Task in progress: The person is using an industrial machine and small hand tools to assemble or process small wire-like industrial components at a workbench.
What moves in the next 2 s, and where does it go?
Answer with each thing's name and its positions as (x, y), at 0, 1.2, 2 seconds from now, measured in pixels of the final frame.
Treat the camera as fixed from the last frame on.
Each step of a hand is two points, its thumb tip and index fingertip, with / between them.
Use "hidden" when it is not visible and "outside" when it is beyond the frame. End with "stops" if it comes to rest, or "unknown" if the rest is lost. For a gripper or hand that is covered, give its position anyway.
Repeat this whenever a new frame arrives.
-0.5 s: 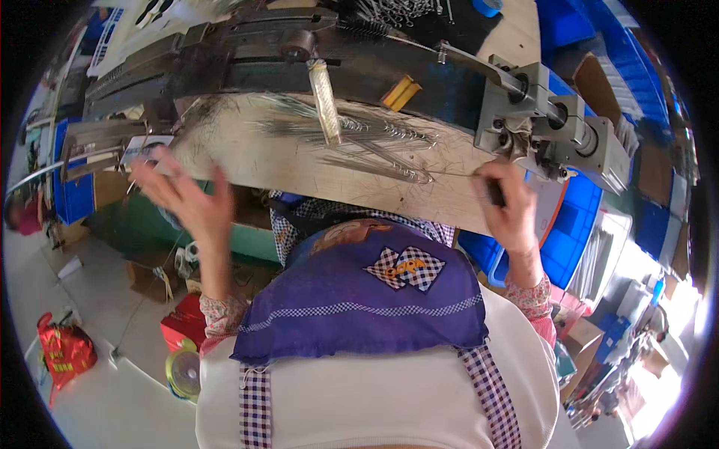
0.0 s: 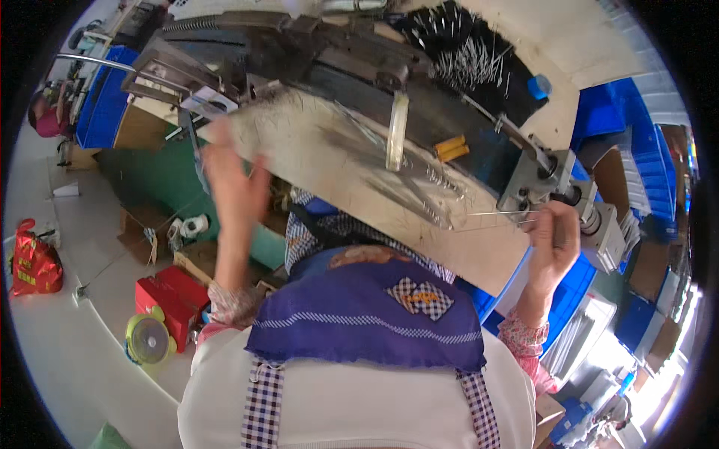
small dark metal tool: hidden (484, 146) (422, 70)
left hand: (260, 161)/(227, 126) (458, 148)/(450, 156) (324, 90)/(348, 105)
right hand: (540, 208)/(541, 203) (497, 54)/(510, 54) (413, 75)/(417, 64)

